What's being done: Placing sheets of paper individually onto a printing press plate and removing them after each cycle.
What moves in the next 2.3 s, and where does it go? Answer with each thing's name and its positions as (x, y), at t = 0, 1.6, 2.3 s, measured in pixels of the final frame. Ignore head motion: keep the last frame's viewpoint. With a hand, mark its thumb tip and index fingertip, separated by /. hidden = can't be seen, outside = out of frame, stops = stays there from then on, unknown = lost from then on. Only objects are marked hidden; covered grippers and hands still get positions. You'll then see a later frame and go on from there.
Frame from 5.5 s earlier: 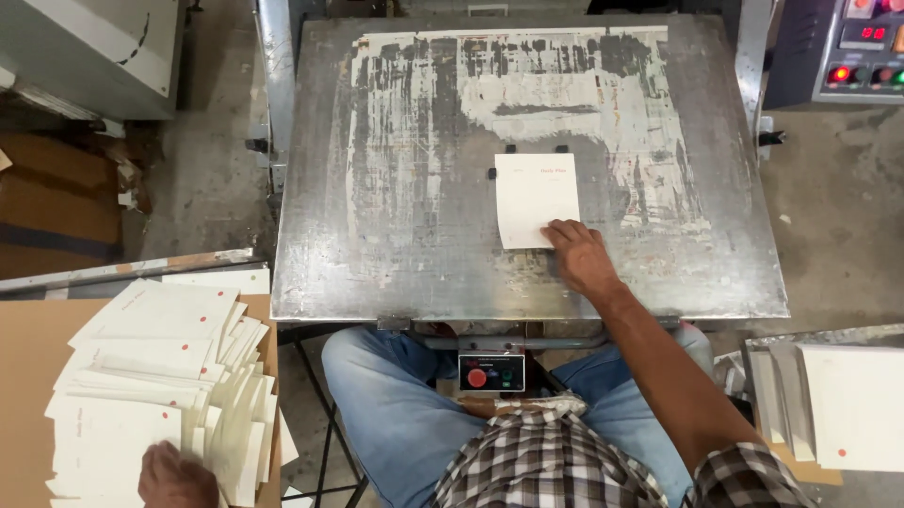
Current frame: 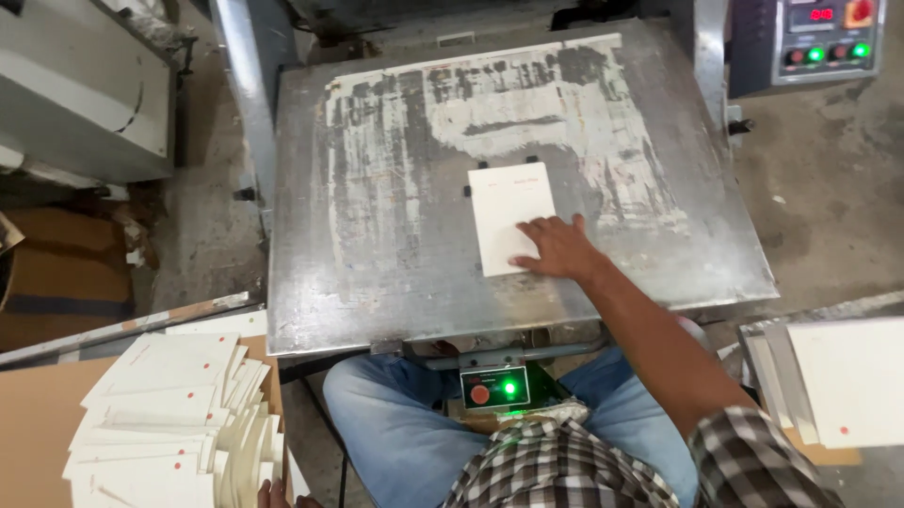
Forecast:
white printed paper sheet: (513, 217) hidden (508, 191)
white printed paper sheet: (853, 381) (886, 373) outside
right hand: (515, 261)/(523, 225) (802, 399)/(831, 368) (863, 405)/(865, 380)

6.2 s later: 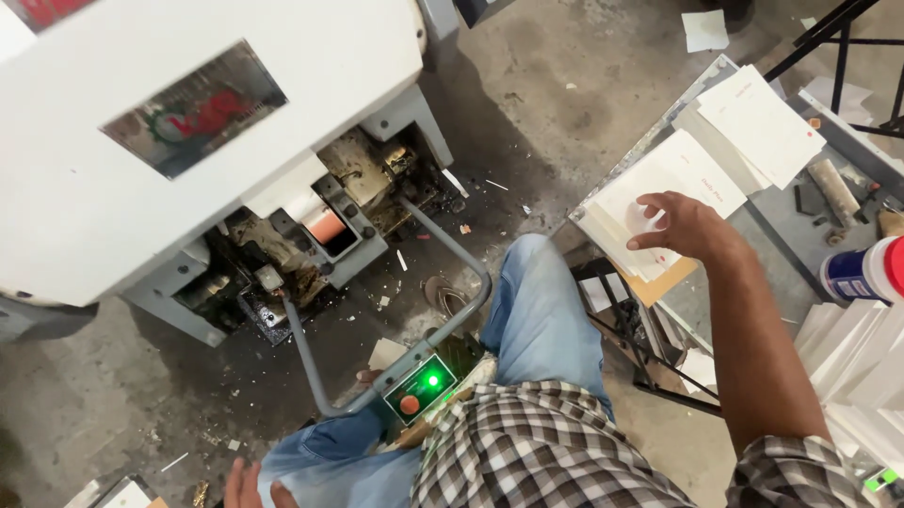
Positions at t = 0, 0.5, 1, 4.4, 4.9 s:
white printed paper sheet: hidden (269, 157) (331, 225) hidden hidden
white printed paper sheet: (670, 195) (676, 187) (686, 172) hidden hidden
white printed paper sheet: hidden hidden hidden (684, 194) (651, 152)
left hand: (273, 475)/(256, 461) (348, 278)/(342, 260) (365, 268)/(360, 243) (274, 487)/(257, 478) (313, 280)/(308, 257)
right hand: (630, 248)/(643, 202) (631, 238)/(650, 208) (678, 206)/(669, 198) (644, 245)/(649, 215) unknown

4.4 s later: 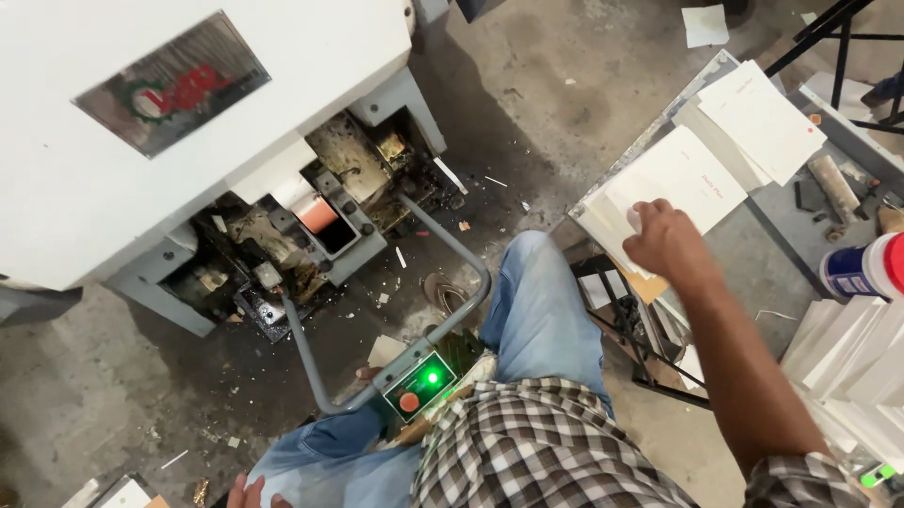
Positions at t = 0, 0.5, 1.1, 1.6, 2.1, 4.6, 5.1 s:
white printed paper sheet: hidden hidden (293, 236) outside outside hidden hidden
white printed paper sheet: (674, 188) (641, 147) (600, 96) (344, 234) (326, 228) hidden hidden
white printed paper sheet: hidden (629, 213) (629, 213) (629, 213) (629, 213) (669, 184) (704, 164)
left hand: (271, 487)/(254, 478) (303, 280)/(297, 257) (352, 268)/(348, 244) outside outside unknown

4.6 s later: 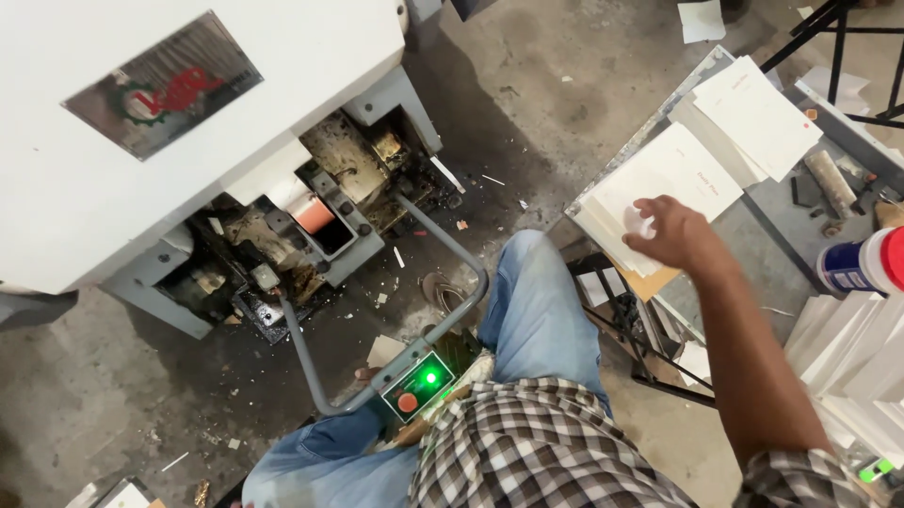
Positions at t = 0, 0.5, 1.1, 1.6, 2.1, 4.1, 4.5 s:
white printed paper sheet: hidden hidden (309, 242) (69, 478) outside hidden hidden
white printed paper sheet: (664, 188) (695, 170) (643, 115) (336, 250) (310, 244) hidden hidden
right hand: (627, 242)/(638, 208) (723, 204)/(712, 198) (692, 172)/(680, 173) (409, 272)/(381, 257) (384, 256)/(357, 248) (584, 245)/(605, 201) (620, 249)/(633, 215)

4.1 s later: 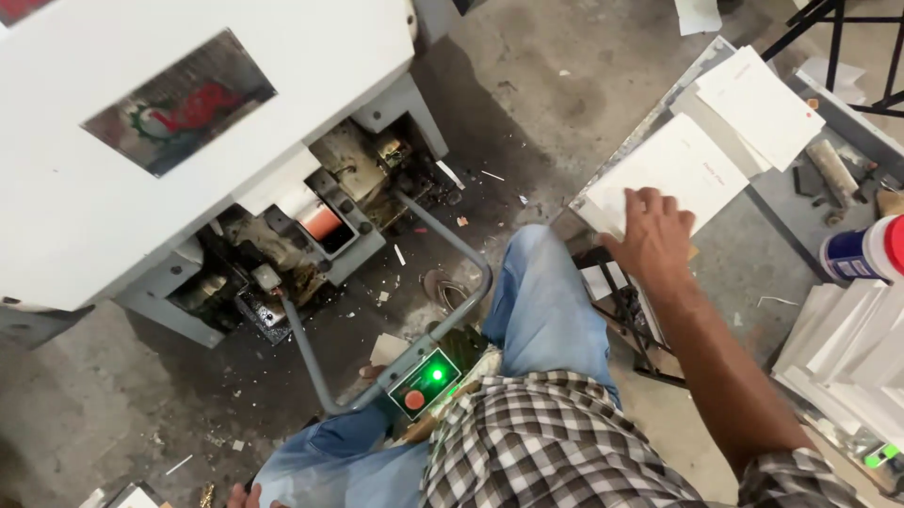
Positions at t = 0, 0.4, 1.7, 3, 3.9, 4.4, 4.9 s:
white printed paper sheet: hidden hidden (312, 233) outside outside hidden hidden
white printed paper sheet: (667, 179) (672, 186) (620, 101) (326, 232) (297, 210) hidden hidden
white printed paper sheet: hidden hidden (656, 201) (656, 201) (656, 201) (656, 201) (679, 185)
right hand: (600, 235)/(621, 191) (636, 239)/(648, 205) (656, 157)/(654, 159) (387, 249)/(359, 246) (302, 229)/(304, 190) (499, 224)/(499, 207) (633, 240)/(649, 206)

